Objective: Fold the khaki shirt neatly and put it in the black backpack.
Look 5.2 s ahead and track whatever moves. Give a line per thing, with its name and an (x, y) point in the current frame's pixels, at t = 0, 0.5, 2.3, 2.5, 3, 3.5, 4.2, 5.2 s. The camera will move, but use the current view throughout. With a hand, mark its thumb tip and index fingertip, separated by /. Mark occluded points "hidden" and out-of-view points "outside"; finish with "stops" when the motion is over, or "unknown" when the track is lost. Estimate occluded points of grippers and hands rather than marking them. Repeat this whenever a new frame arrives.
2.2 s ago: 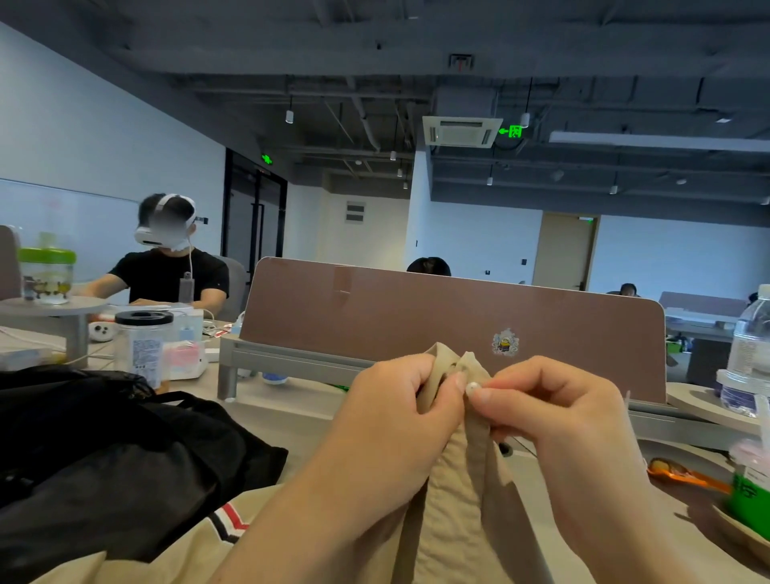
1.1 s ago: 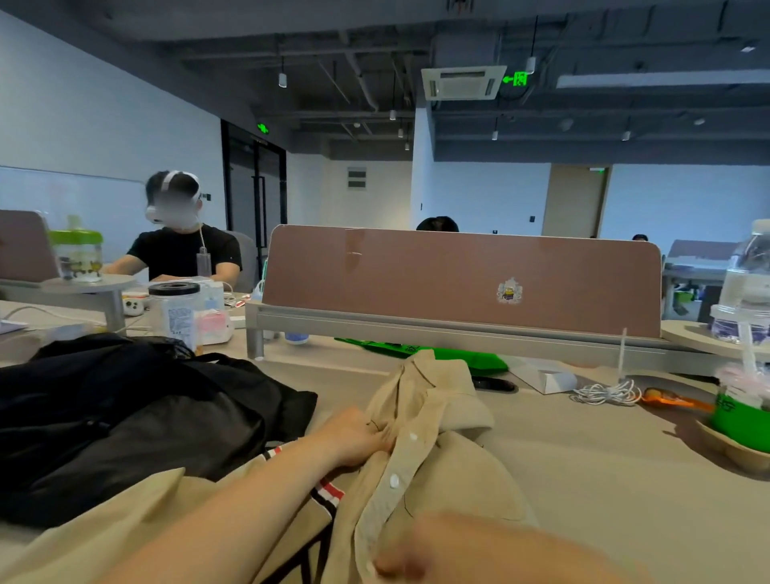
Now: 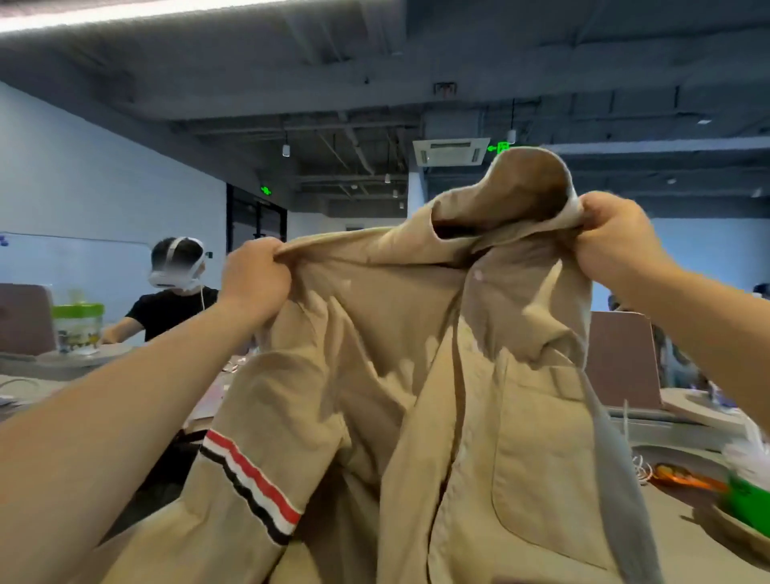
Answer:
khaki button-up shirt: (433, 409) (427, 254) (389, 83) (391, 113) (411, 103) (425, 69) (445, 34) (494, 49)
left hand: (269, 262)/(287, 269) (307, 154)/(312, 170) outside outside (327, 11)/(324, 10) outside outside/(379, 25) outside
right hand: (571, 243)/(552, 229) (492, 115)/(491, 137) (426, 103)/(439, 104) (503, 121)/(498, 130) (600, 68)/(591, 69) outside/(468, 8) outside outside

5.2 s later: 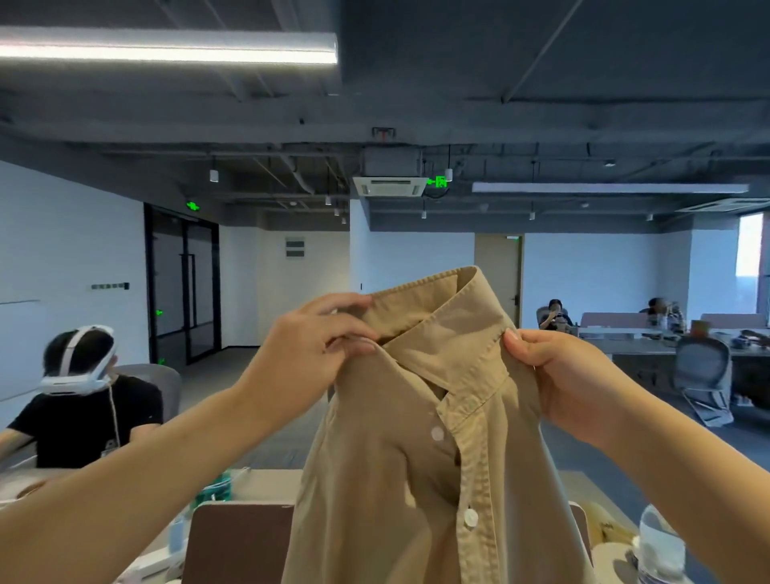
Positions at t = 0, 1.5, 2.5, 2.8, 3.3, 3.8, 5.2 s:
khaki button-up shirt: (439, 470) (397, 482) (411, 560) outside outside outside outside
left hand: (363, 339)/(378, 337) (343, 281)/(351, 283) (322, 342)/(308, 327) outside outside outside outside
right hand: (495, 337)/(472, 350) (503, 384)/(470, 389) (462, 399)/(472, 427) outside outside outside outside

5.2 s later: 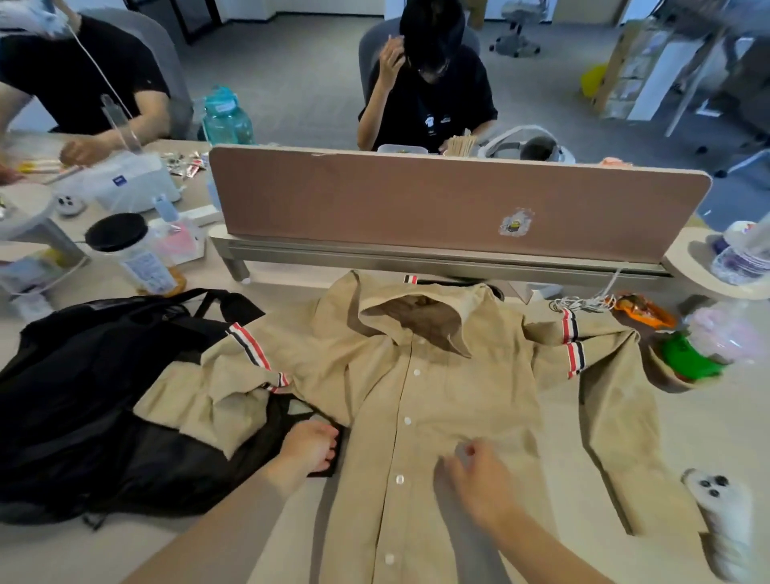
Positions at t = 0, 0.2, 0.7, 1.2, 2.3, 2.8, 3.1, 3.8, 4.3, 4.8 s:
khaki button-up shirt: (433, 421) (439, 445) (462, 451) (473, 455) (453, 482) outside outside outside outside (401, 583)
left hand: (335, 437)/(339, 440) (371, 472)/(367, 475) (386, 499)/(382, 496) (422, 510)/(425, 507) (311, 568)/(325, 553) (279, 562)/(286, 550) outside outside outside (286, 548)/(291, 522)
right hand: (443, 454)/(460, 460) (404, 524)/(434, 502) (545, 471)/(535, 490) (554, 479)/(559, 512) outside outside outside outside outside outside

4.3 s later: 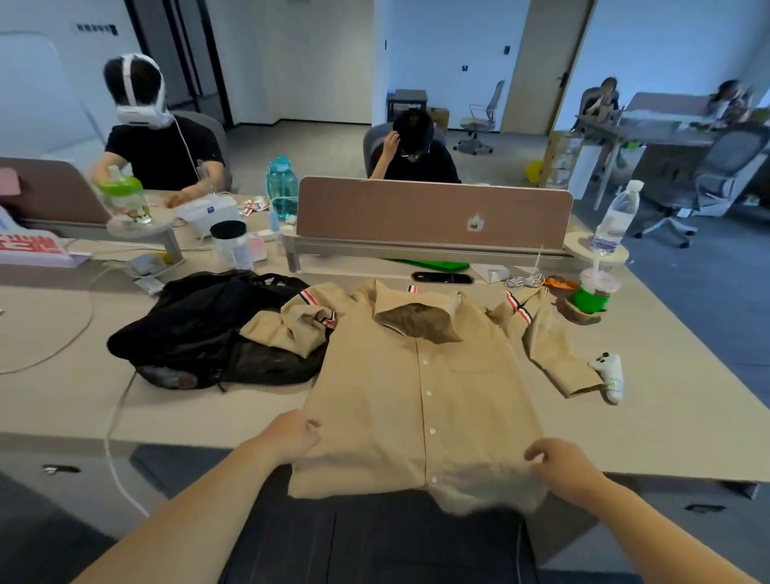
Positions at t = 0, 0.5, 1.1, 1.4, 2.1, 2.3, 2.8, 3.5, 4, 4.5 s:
khaki button-up shirt: (421, 391) (425, 381) (421, 316) (420, 327) (407, 318) (404, 317) (397, 304) (394, 289) (420, 338) (416, 338)
left hand: (318, 429)/(320, 421) (362, 364)/(360, 362) (374, 254)/(393, 260) (398, 287)/(398, 290) (309, 281)/(312, 283) (265, 326)/(263, 338) (225, 284)/(230, 287) (286, 198)/(292, 188) (409, 315)/(412, 313) (390, 314)/(380, 318)
right hand: (533, 468)/(521, 459) (474, 389)/(469, 395) (461, 267)/(444, 276) (431, 292)/(435, 283) (393, 300)/(395, 292) (341, 320)/(332, 315) (339, 309)/(339, 298) (346, 291)/(345, 296) (509, 307)/(486, 308) (483, 328)/(483, 329)

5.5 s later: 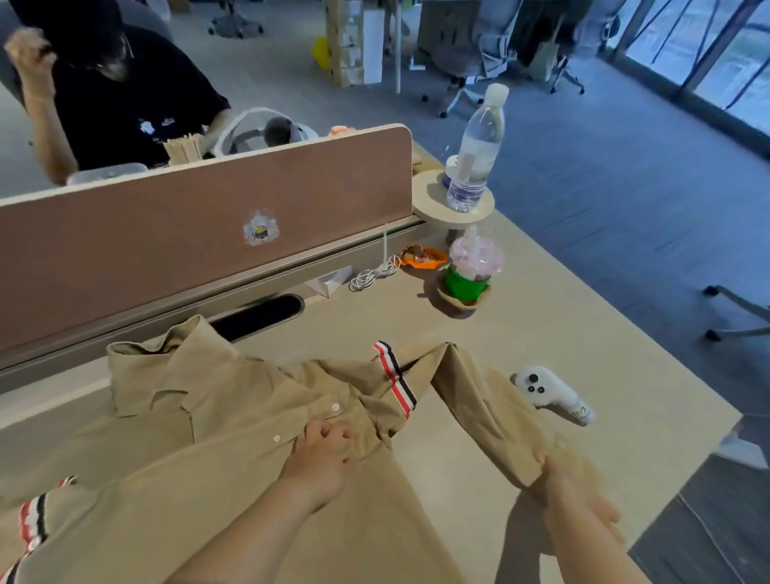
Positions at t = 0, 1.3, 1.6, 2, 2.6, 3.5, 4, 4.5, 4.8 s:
khaki button-up shirt: (265, 482) (180, 557) (201, 545) (212, 553) outside outside outside outside outside
left hand: (349, 457)/(352, 431) outside/(2, 540) (13, 573)/(15, 522) outside outside outside outside outside outside
right hand: (557, 439)/(570, 484) (187, 479)/(201, 467) (301, 441)/(316, 401) (344, 462)/(364, 426) outside outside (394, 559)/(428, 519) outside outside

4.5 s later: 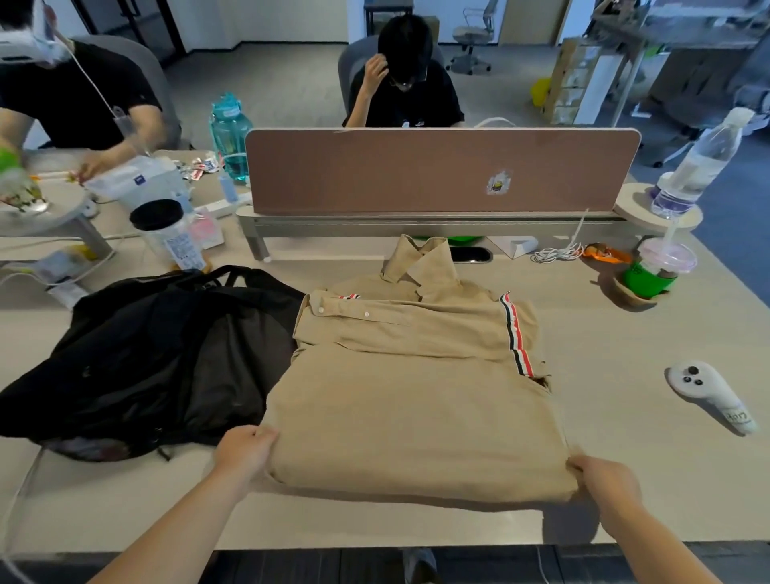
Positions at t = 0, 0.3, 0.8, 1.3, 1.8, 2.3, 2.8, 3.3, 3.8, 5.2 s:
khaki button-up shirt: (419, 391) (415, 394) (433, 249) (423, 288) (427, 297) (450, 325) (476, 273) (500, 195) (438, 354) (451, 317)
left hand: (274, 427)/(272, 452) (295, 443)/(282, 456) (283, 208)/(291, 211) (396, 273)/(393, 256) (383, 293)/(356, 287) (433, 286)/(405, 273) (450, 211)/(445, 228) (417, 250)/(409, 246) (374, 387)/(392, 342) (435, 284)/(436, 270)
right hand: (574, 456)/(576, 476) (556, 477)/(574, 500) (582, 214)/(553, 235) (442, 286)/(447, 273) (458, 285)/(465, 270) (505, 344)/(512, 363) (562, 239)/(551, 233) (564, 237)/(552, 241) (504, 418)/(492, 394) (473, 277)/(483, 267)

